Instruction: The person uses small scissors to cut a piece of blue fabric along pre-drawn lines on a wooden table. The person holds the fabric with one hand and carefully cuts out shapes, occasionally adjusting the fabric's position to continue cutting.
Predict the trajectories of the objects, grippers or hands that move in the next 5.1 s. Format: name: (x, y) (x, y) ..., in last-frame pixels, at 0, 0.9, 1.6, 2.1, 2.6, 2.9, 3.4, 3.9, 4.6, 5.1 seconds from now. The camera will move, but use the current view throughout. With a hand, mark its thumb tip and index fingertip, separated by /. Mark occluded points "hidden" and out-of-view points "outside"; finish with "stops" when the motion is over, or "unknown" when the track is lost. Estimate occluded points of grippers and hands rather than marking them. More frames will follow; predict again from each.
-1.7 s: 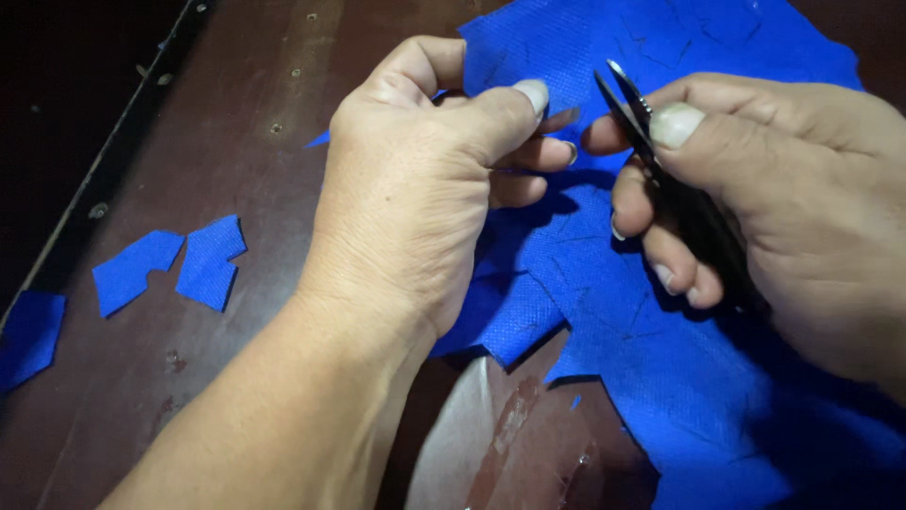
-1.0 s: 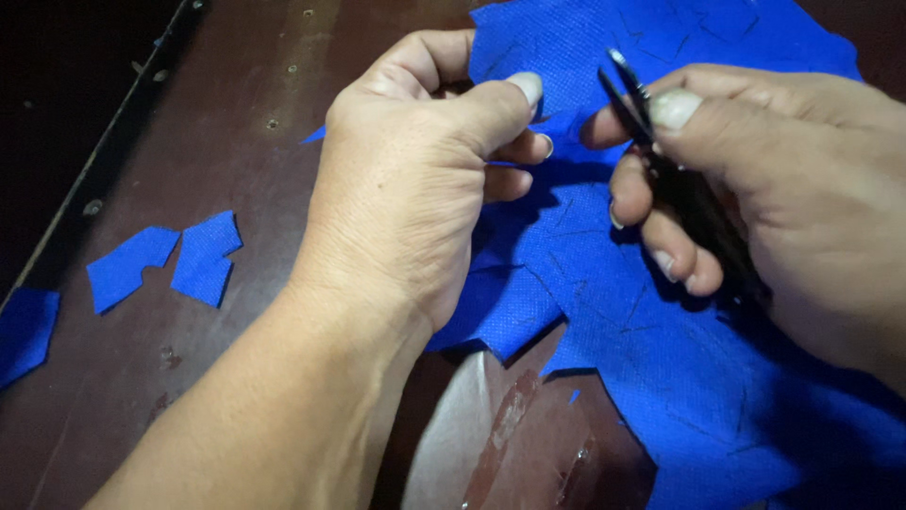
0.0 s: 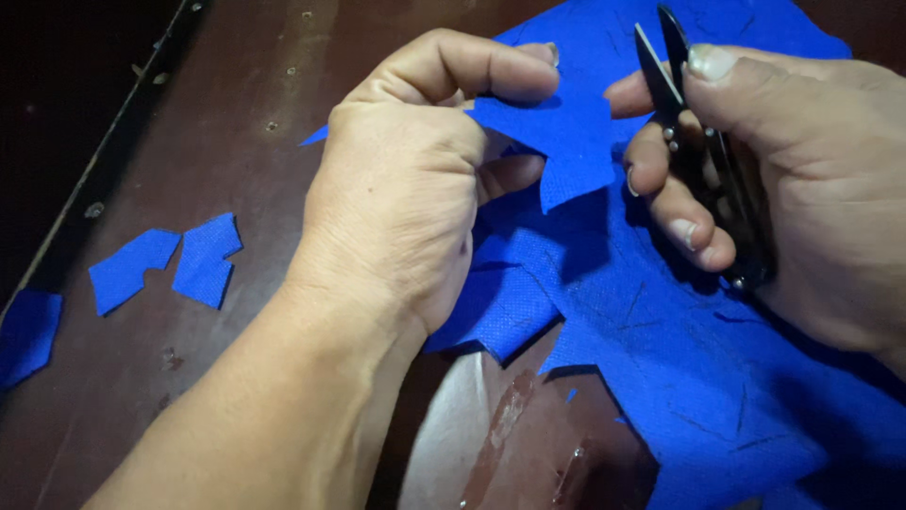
small black thread snips: (704, 153) (685, 174) (732, 160) (848, 112) (856, 125) (800, 107) (751, 32) (765, 33) (779, 52) (718, 139)
small blue fabric piece: (563, 125) (552, 72) (612, 132) outside (771, 8) (693, 36) (625, 107) (639, 122) (638, 117) (583, 82)
large blue marked fabric sheet: (644, 276) (644, 276) (644, 276) (644, 276) (644, 276) (699, 260) (682, 243) (658, 255) stops
left hand: (512, 155)/(539, 80) (531, 99)/(484, 81) (579, 143)/(584, 93) (581, 108)/(593, 100) (591, 123)/(603, 109) (648, 202)/(644, 187) (540, 83)/(557, 51) (564, 146)/(586, 161) (608, 132)/(584, 133) (541, 64)/(515, 82)
right hand: (683, 63)/(616, 99) (660, 87)/(590, 120) (656, 74)/(649, 72) outside/(886, 7) outside/(894, 7) (736, 21)/outside (661, 74)/(692, 52) (680, 78)/(700, 62) (682, 74)/(696, 42) (698, 46)/(651, 55)

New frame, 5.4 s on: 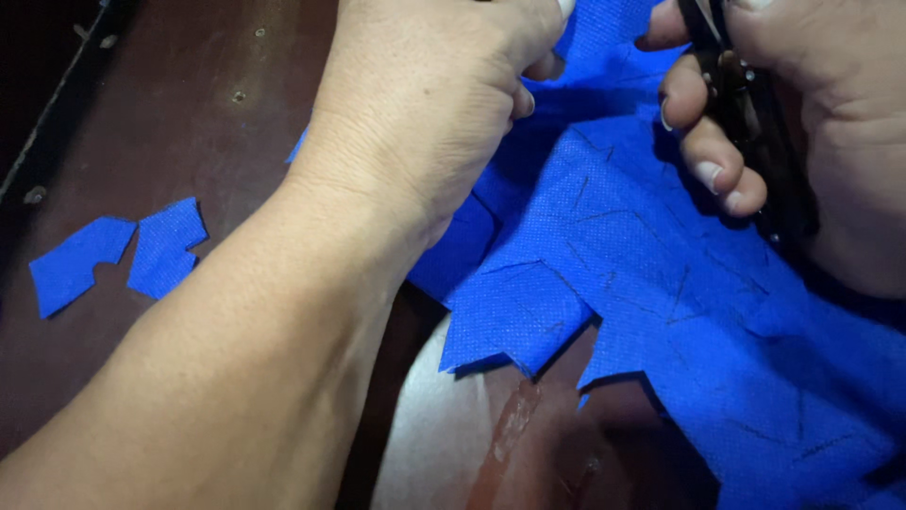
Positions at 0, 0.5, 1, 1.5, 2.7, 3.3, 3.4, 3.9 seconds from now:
small black thread snips: (747, 113) (757, 111) (773, 121) (775, 123) (692, 121) stops
small blue fabric piece: (602, 31) (600, 25) (627, 44) (617, 53) (592, 9) (596, 12) (592, 12) (598, 19)
left hand: (551, 27)/(529, 38) (557, 2)/(535, 34) (559, 77)/(514, 90) (575, 32)/(529, 60) outside outside/(517, 8) (544, 1)/outside outside/(521, 16)
right hand: outside/(660, 30) outside/(664, 29) (695, 18)/(706, 57) (674, 45)/(689, 6) (665, 18)/(606, 91) (665, 8)/(618, 86) (670, 10)/(620, 80) (661, 19)/(617, 91)

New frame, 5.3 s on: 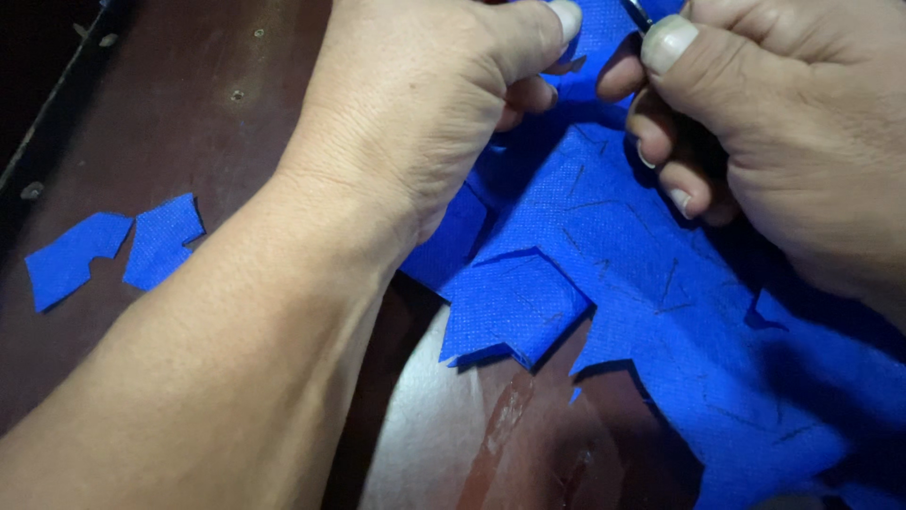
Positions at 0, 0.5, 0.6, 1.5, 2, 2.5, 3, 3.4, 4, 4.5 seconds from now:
small blue fabric piece: (597, 31) (603, 33) (587, 31) (561, 33) (573, 39) (580, 35) (588, 31) (609, 39) (599, 39) (601, 33)
left hand: (573, 22)/(522, 25) (577, 42)/(538, 37) (555, 37)/(511, 48) (536, 14)/(502, 31) (556, 54)/(500, 49) (557, 39)/(535, 50) (557, 40)/(575, 54) (573, 52)/(585, 67) (567, 26)/(543, 39) (566, 32)/(542, 45)
right hand: (657, 21)/(620, 86) (650, 29)/(618, 88) (664, 20)/(616, 85) (641, 53)/(591, 119) (642, 44)/(595, 112) (637, 42)/(599, 113) (649, 23)/(625, 88) (651, 20)/(598, 94) (654, 23)/(620, 84) (651, 31)/(617, 94)

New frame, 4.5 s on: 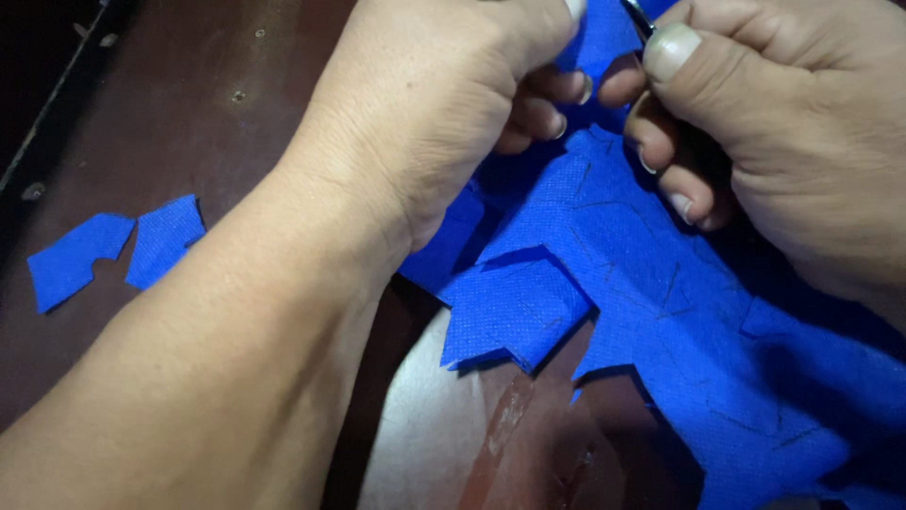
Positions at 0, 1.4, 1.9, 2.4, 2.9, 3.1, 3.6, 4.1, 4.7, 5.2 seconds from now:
small black thread snips: (687, 133) (682, 135) (680, 139) (680, 142) (683, 132) (689, 133) (700, 121) (706, 124) (711, 139) (709, 142)
small blue fabric piece: (604, 31) (582, 39) (583, 39) (585, 41) (578, 38) (596, 32) (606, 26) (593, 28) (626, 33) (623, 37)
left hand: (568, 30)/(544, 44) (557, 28)/(550, 40) (565, 22)/(557, 43) (566, 34)/(574, 51) (543, 33)/(502, 31) (566, 47)/(542, 25) (577, 43)/(577, 24) (568, 58)/(584, 34) (602, 16)/(602, 25) (602, 31)/(596, 37)
right hand: (655, 29)/(620, 92) (642, 34)/(603, 105) (632, 41)/(601, 107) (630, 41)/(605, 104) (652, 31)/(605, 90) (651, 26)/(617, 94) (670, 10)/(623, 79) (668, 12)/(618, 74) (660, 23)/(596, 70) (656, 23)/(596, 72)

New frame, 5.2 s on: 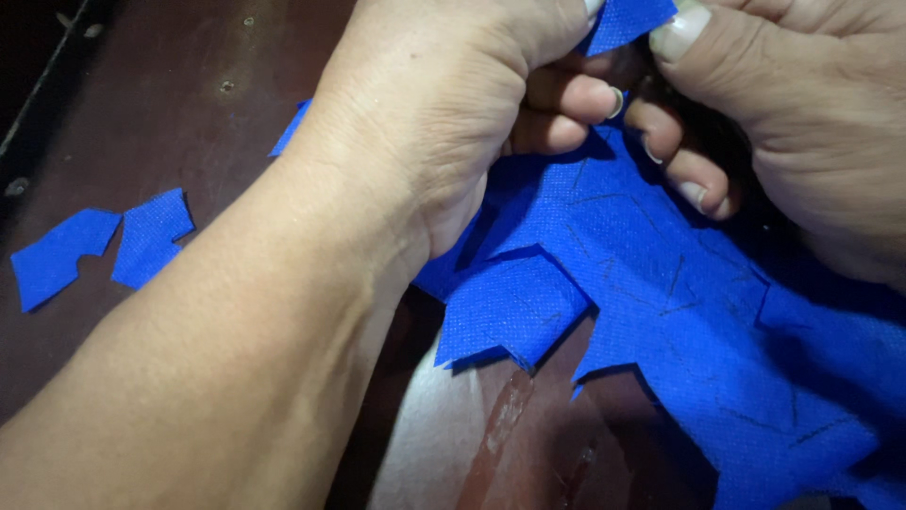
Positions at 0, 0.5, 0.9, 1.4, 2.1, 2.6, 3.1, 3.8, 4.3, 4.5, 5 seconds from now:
small black thread snips: (715, 130) (713, 133) (726, 103) (702, 114) (694, 113) (696, 113) (692, 122) stops
small blue fabric piece: (626, 20) (627, 16) (589, 10) (593, 22) (598, 25) (600, 18) (615, 27) stops
left hand: (603, 13)/(597, 19) outside/(600, 10) (567, 14)/outside (568, 21)/(550, 16) (574, 11)/(535, 5) (586, 14)/(590, 22) (610, 32)/(603, 64) (601, 33)/(588, 63) (606, 26)/(600, 59) (603, 31)/(600, 60) (603, 25)/(595, 54)
right hand: (660, 4)/(596, 58) (652, 23)/(594, 68) (682, 8)/(621, 59) (668, 2)/(601, 80) outside/(605, 81) outside/(605, 74) outside/(619, 73) outside/(631, 83) outside/(617, 80) (653, 2)/(631, 82) (650, 1)/(610, 85)

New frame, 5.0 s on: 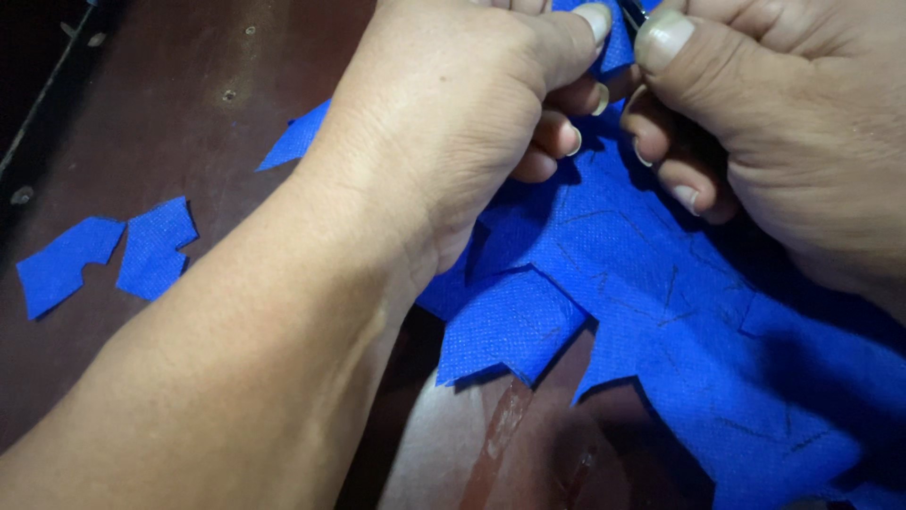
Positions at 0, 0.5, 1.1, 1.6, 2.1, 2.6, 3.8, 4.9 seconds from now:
small black thread snips: (685, 127) (702, 117) (703, 123) (699, 124) (697, 132) (705, 133) (701, 134) (741, 128)
small blue fabric piece: (614, 38) (607, 23) (576, 43) (575, 53) (607, 57) (602, 67) (616, 75) (589, 28)
left hand: (600, 39)/(591, 67) (592, 53)/(607, 64) (534, 42)/(529, 38) (554, 22)/(494, 34) (571, 51)/(503, 31) (582, 51)/(511, 39) (579, 75)/(500, 53) (558, 14)/outside
right hand: (646, 14)/(607, 95) outside/(617, 75) (672, 10)/(598, 100) (658, 35)/(596, 111) (645, 21)/(623, 106) (648, 21)/(629, 112) (642, 23)/(648, 138) (680, 25)/(625, 49)

